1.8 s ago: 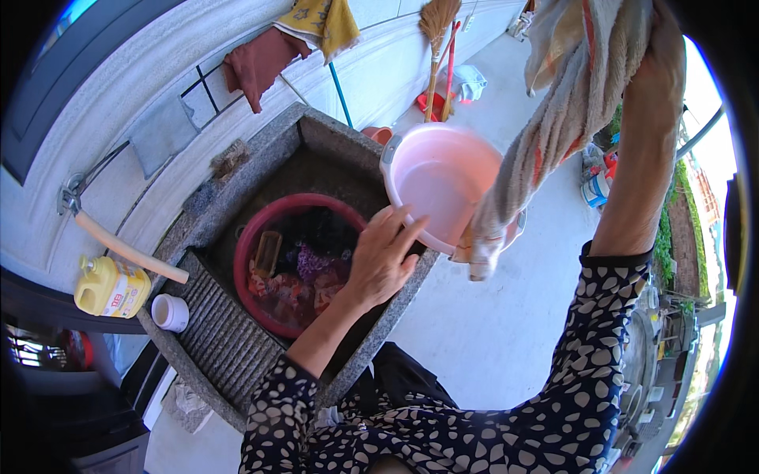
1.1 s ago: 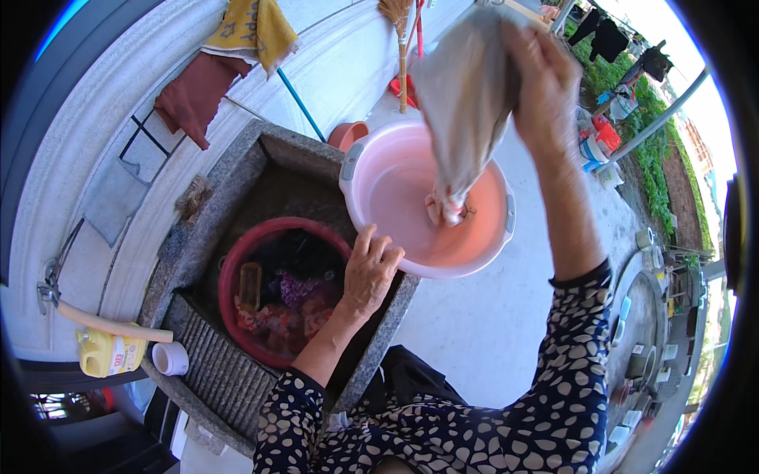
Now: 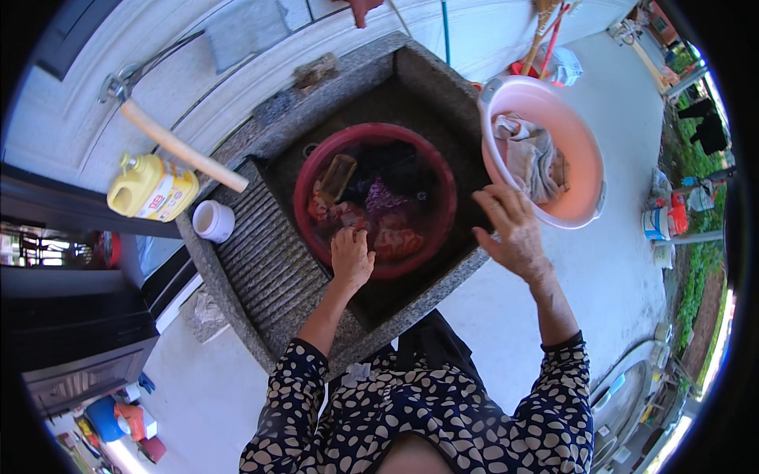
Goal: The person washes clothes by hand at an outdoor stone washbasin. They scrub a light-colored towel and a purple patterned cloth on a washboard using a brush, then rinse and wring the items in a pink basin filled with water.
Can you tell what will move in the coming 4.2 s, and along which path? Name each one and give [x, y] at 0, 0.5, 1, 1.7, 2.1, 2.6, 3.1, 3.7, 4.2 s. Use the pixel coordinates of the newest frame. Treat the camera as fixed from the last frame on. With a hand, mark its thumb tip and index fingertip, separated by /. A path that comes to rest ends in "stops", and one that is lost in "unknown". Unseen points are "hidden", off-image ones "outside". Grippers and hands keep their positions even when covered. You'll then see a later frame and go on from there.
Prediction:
purple leopard-print cloth: [382, 198] [382, 198] [389, 196] [397, 186] [393, 172] [392, 169] [401, 182] [365, 203] [363, 187]
left hand: [373, 254]/[367, 227] [375, 270]/[370, 260] [381, 257]/[377, 242] [365, 202]/[369, 199] [401, 208]/[388, 195] [398, 203]/[384, 191] [350, 208]/[351, 206] [327, 209]/[325, 207] [314, 193]/[323, 200]
right hand: [481, 230]/[477, 199] [370, 245]/[360, 232] [381, 213]/[387, 205] [412, 156]/[398, 150] [398, 153]/[390, 149] [402, 148]/[392, 143] [420, 156]/[411, 154] [400, 193]/[392, 174] [403, 168]/[398, 164]

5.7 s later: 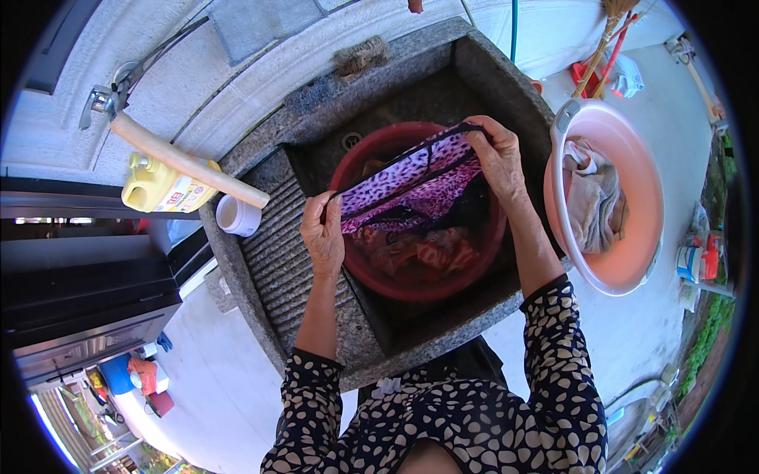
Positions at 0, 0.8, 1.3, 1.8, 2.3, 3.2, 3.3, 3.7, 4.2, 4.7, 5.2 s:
purple leopard-print cloth: [409, 184] [384, 221] [368, 267] [359, 290] [391, 275] [342, 305] [347, 304] [337, 309] [329, 304] [327, 293] [319, 269]
left hand: [338, 198]/[337, 196] [322, 234]/[322, 224] [300, 283]/[299, 270] [303, 290]/[304, 265] [329, 295]/[329, 281] [295, 311]/[287, 304] [313, 306]/[306, 306] [313, 315]/[312, 315] [315, 325]/[302, 320] [317, 317]/[312, 312] [298, 299]/[307, 311]
right hand: [463, 134]/[458, 128] [447, 168]/[440, 161] [436, 302]/[426, 298] [416, 346]/[406, 342] [435, 244]/[435, 243] [384, 311]/[381, 301] [395, 280]/[393, 271] [340, 271]/[333, 258] [329, 278]/[323, 271] [348, 264]/[339, 255] [293, 224]/[287, 216]

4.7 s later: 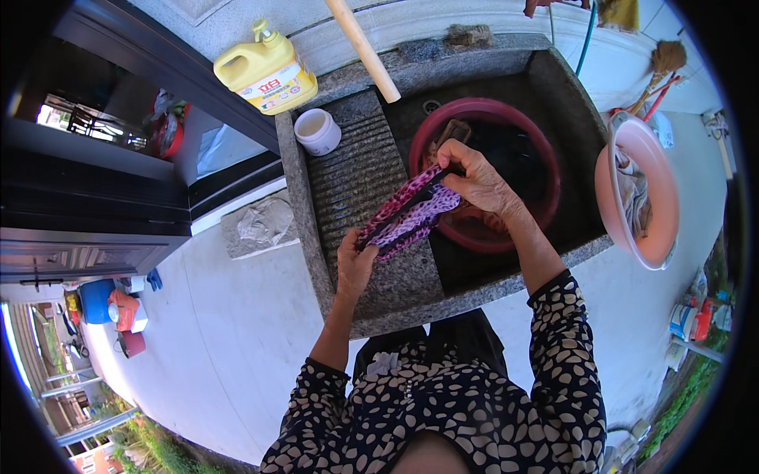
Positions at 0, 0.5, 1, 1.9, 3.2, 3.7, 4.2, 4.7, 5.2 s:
purple leopard-print cloth: [409, 213] [393, 199] [386, 201] [388, 222] [385, 212] [384, 218] [387, 212] stops
left hand: [380, 244]/[375, 240] [361, 225]/[363, 242] [350, 237]/[336, 233] [340, 176]/[334, 174] [405, 252]/[401, 244] [362, 232]/[351, 214] [397, 250]/[397, 224] [398, 251]/[361, 217] [396, 248]/[359, 215]
right hand: [448, 180]/[447, 166] [378, 150]/[374, 142] [409, 257]/[400, 247] [369, 167]/[367, 161] [365, 157]/[367, 148] [407, 209]/[412, 199] [379, 162]/[379, 152] [328, 153]/[330, 142] [327, 138]/[330, 134]

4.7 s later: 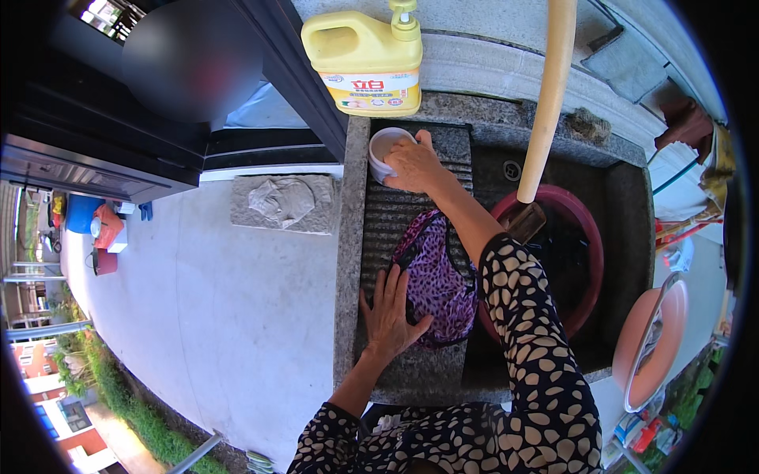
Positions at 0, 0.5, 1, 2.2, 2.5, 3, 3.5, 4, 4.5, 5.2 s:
wooden scrub brush: [525, 223] [525, 223] [525, 223] [525, 223] [525, 223] [522, 226] [553, 252] [447, 268] [453, 255] [447, 247]
left hand: [429, 318]/[407, 273] [428, 315]/[406, 270] [430, 338]/[436, 314] [426, 342]/[436, 319] [422, 343]/[437, 320] [425, 347]/[436, 324] [430, 354]/[442, 333] [435, 373]/[447, 340] [437, 376]/[451, 344] [430, 377]/[446, 349]
right hand: [393, 180]/[400, 169] [406, 172]/[410, 167] [441, 288]/[439, 271] [429, 302]/[431, 275] [431, 252]/[437, 228] [523, 240]/[512, 215] [540, 247]/[554, 225] [425, 278]/[429, 241] [433, 261]/[441, 227] [426, 257]/[433, 225]

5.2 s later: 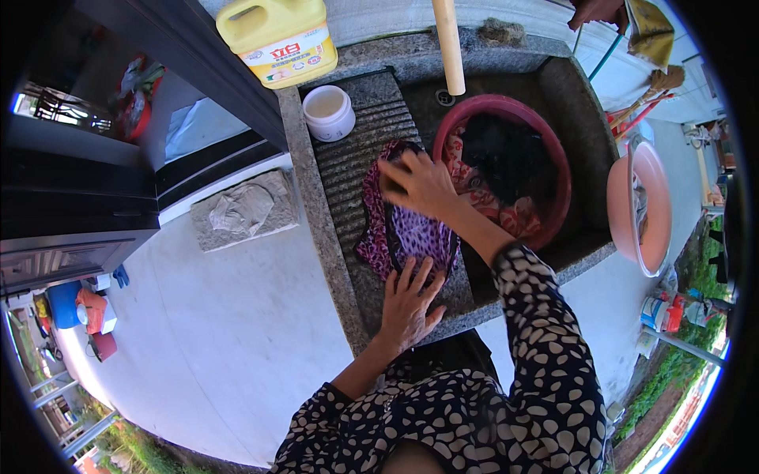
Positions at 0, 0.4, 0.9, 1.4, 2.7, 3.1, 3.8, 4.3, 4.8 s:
wooden scrub brush: [403, 177] [402, 156] [401, 152] [402, 203] [392, 156] [400, 173] [405, 200] [410, 179] [417, 169]
left hand: [440, 310]/[443, 275] [440, 311]/[442, 278] [433, 299]/[433, 290] [441, 314]/[436, 275] stops
right hand: [388, 196]/[382, 163] [386, 174]/[384, 144] [387, 168]/[384, 142] [390, 222]/[383, 190] [378, 172]/[374, 145] [386, 192]/[382, 163] [394, 220]/[387, 189] [397, 197]/[394, 167] [402, 186]/[402, 159]

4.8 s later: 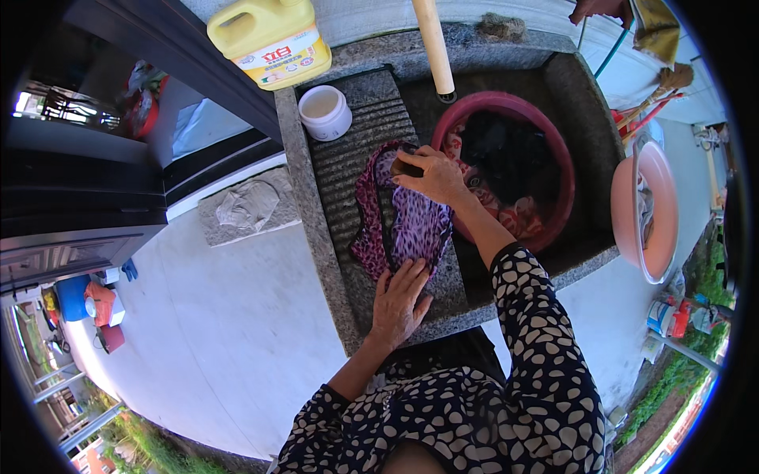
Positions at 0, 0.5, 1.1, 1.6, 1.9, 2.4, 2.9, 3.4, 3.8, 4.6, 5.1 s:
wooden scrub brush: [415, 167] [411, 247] [406, 226] [410, 231] [402, 197] [408, 160] [403, 164] [392, 170] [405, 170] stops
left hand: [427, 300]/[426, 273] [417, 288]/[417, 280] [416, 294]/[424, 287] [421, 289]/[423, 282] [415, 285]/[419, 279] [417, 284]/[421, 274] [421, 286]/[421, 279] [416, 271]/[416, 263] [416, 272]/[416, 262] [422, 268]/[421, 245] [424, 266]/[420, 243]
right hand: [398, 184]/[400, 157] [411, 269]/[396, 240] [404, 249]/[393, 230] [408, 252]/[398, 232] [401, 222]/[391, 199] [400, 183]/[395, 158] [397, 185]/[391, 159] [382, 182]/[382, 156] [488, 175]/[480, 176] [476, 181]/[466, 182] [421, 195]/[418, 192]

